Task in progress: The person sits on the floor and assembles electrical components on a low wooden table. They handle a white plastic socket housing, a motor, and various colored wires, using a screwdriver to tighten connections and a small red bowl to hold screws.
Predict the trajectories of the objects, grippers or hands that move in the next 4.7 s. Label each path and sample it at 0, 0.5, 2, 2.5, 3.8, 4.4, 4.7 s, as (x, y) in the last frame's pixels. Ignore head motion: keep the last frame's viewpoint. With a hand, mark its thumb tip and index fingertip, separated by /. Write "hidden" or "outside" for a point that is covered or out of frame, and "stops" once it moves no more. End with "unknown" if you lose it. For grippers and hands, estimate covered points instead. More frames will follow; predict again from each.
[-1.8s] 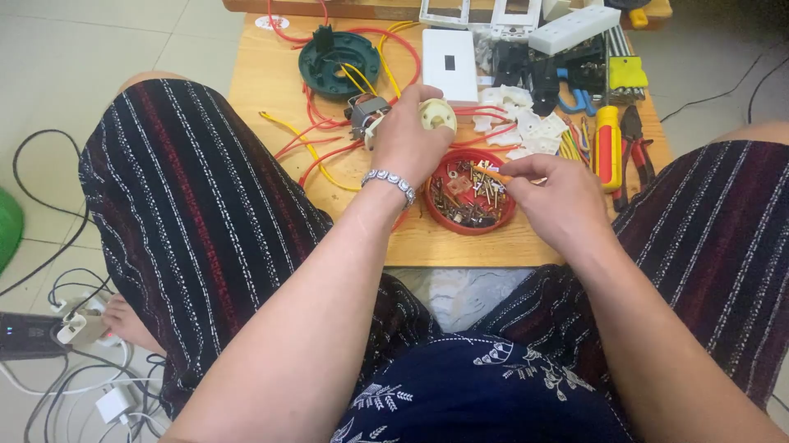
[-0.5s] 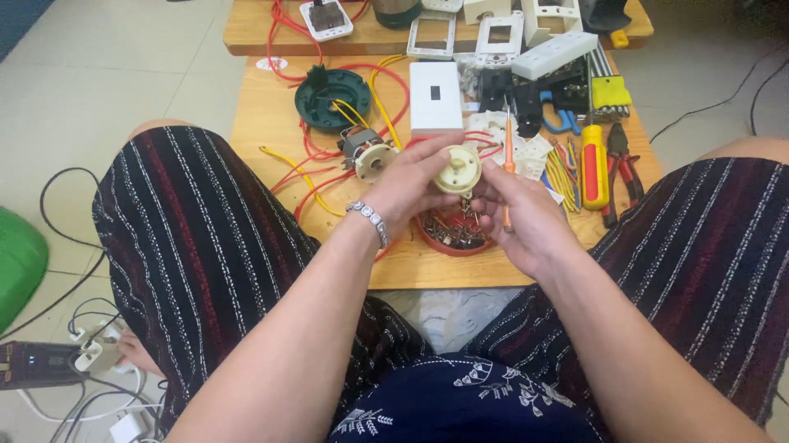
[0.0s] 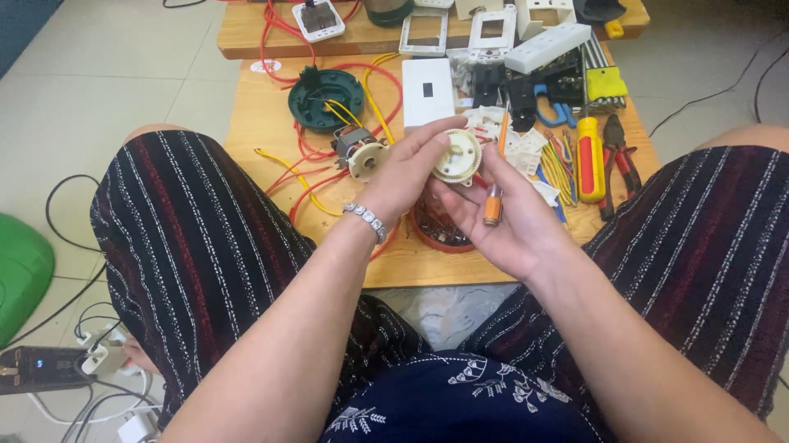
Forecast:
cream plastic ring cover plate: (457, 154) (460, 154) (459, 152) (313, 127) hidden hidden (352, 175)
small electric motor with wires: (360, 151) (360, 151) (360, 151) (365, 153) (397, 134) (390, 132) (390, 132)
left hand: (454, 132)/(469, 118) (488, 172)/(476, 117) (483, 167)/(480, 130) (292, 115)/(303, 109) (371, 124)/(374, 130) (364, 152)/(359, 147) (338, 163)/(349, 156)

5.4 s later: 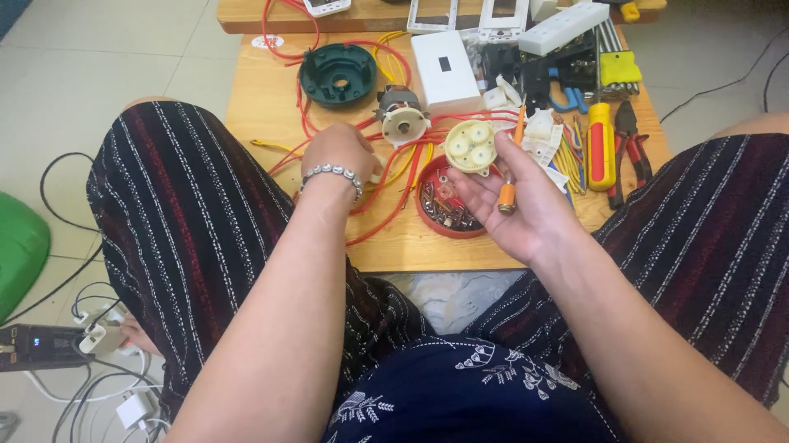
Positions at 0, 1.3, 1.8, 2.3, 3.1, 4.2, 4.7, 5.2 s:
left hand: (370, 170)/(369, 156) (467, 147)/(471, 140) (469, 145)/(467, 140) (447, 115)/(448, 116) (332, 136)/(327, 139) (469, 144)/(470, 136) (475, 136)/(472, 133) (335, 145)/(328, 152)

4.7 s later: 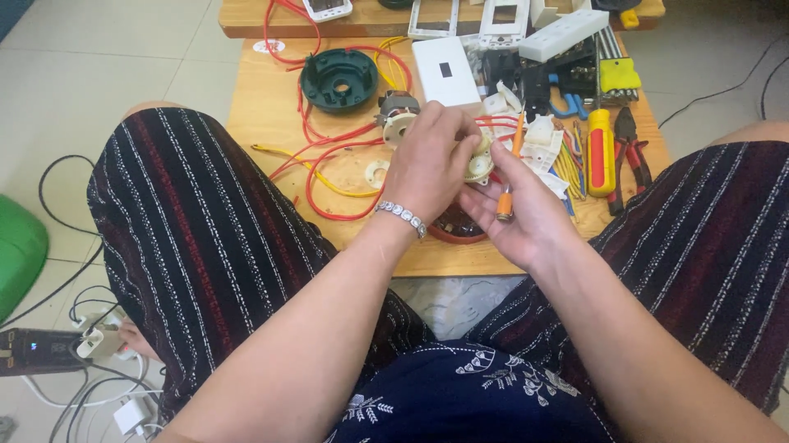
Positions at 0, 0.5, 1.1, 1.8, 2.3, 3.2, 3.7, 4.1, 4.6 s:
left hand: (477, 140)/(474, 137) (337, 148)/(329, 155) (343, 140)/(341, 147) (326, 150)/(317, 158) (342, 157)/(335, 165) (464, 155)/(469, 146) (475, 173)/(478, 166) (479, 167)/(479, 161) (386, 125)/(383, 124)

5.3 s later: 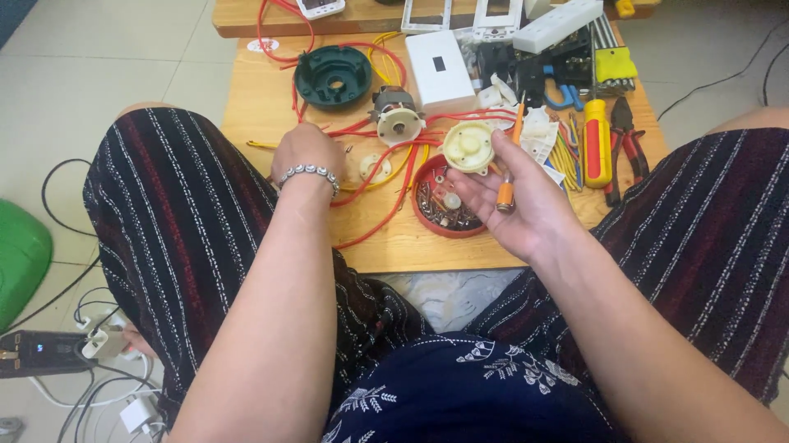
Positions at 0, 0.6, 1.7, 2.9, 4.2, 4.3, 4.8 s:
orange tester screwdriver: (513, 154) (536, 144) (528, 151) (516, 152) stops
round cream plastic gear housing: (470, 146) (495, 136) (485, 144) (473, 147) stops
small white plastic gear: (451, 201) (452, 204) hidden hidden (345, 169) stops
left hand: (330, 148)/(319, 150) (453, 195)/(453, 183) (326, 135)/(324, 135) (364, 149)/(361, 143) (457, 156)/(454, 141) (456, 159)/(456, 145) (459, 162)/(450, 139)
right hand: (498, 128)/(479, 146) (523, 125)/(504, 140) (514, 128)/(495, 145) (500, 129)/(485, 149) stops

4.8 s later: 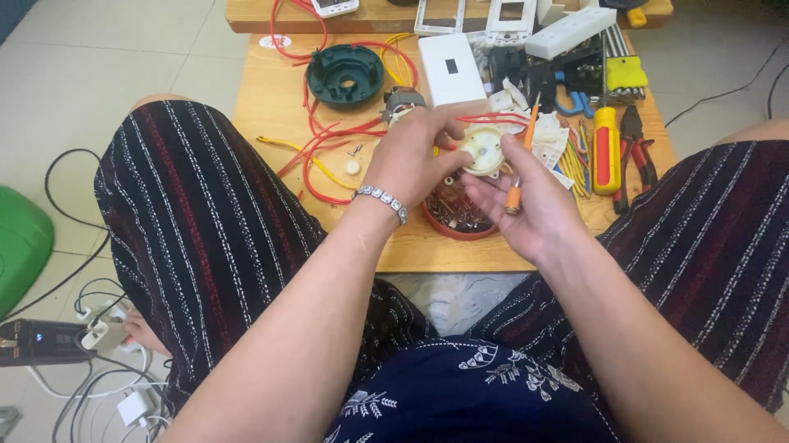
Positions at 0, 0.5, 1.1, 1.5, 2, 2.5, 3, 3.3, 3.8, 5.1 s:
cream plastic ring cover plate: (384, 169) (384, 169) (384, 169) (384, 169) (384, 169) (384, 169) (377, 169) (358, 174) stops
white plastic gear carrier disc: (483, 153) (485, 148) (485, 146) (483, 147) (483, 146) (480, 147) (483, 147) (482, 145) (482, 149) (375, 85)
left hand: (466, 163)/(458, 140) (468, 156)/(471, 132) (404, 128)/(395, 122) (323, 148)/(312, 144) (335, 138)/(338, 139) (337, 149)/(337, 144) (368, 173)/(350, 140) (349, 171)/(332, 138) (465, 144)/(471, 126) (362, 93)/(360, 71)

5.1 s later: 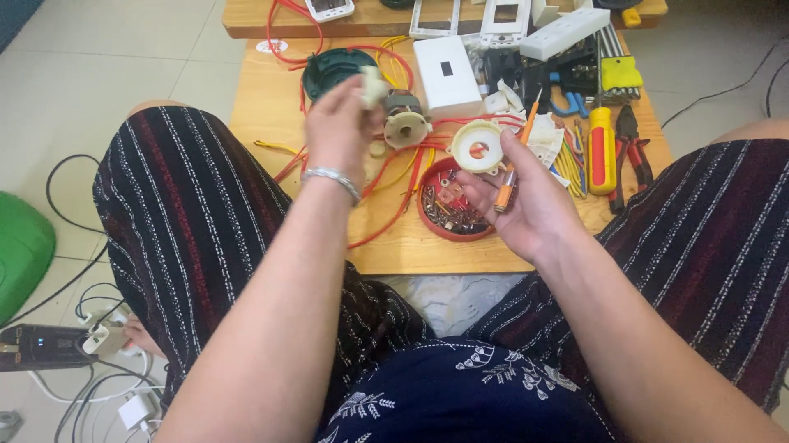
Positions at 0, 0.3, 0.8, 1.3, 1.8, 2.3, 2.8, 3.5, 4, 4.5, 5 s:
round cream plastic gear housing: (478, 146) (476, 150) (477, 149) (476, 150) (475, 149) (467, 153) (311, 93) (358, 131) (361, 135) (354, 129) (358, 136)
white plastic gear carrier disc: (372, 86) (329, 107) (320, 127) (319, 141) (320, 143) (321, 145) (321, 145) hidden hidden hidden hidden
left hand: (360, 94)/(358, 73) (305, 106)/(309, 100) (292, 121)/(298, 120) (294, 138)/(297, 132) (307, 134)/(295, 119) (481, 179)/(468, 124) (328, 99)/(280, 72) (358, 146)/(343, 99) (359, 149)/(348, 112) (357, 139)/(342, 103) (361, 152)/(347, 117)
right hand: (508, 136)/(483, 145) (505, 132)/(489, 156) (508, 128)/(493, 154) (506, 131)/(492, 154) (504, 130)/(488, 154) (498, 140)/(481, 147) (496, 137)/(467, 143) (499, 133)/(474, 141) stops

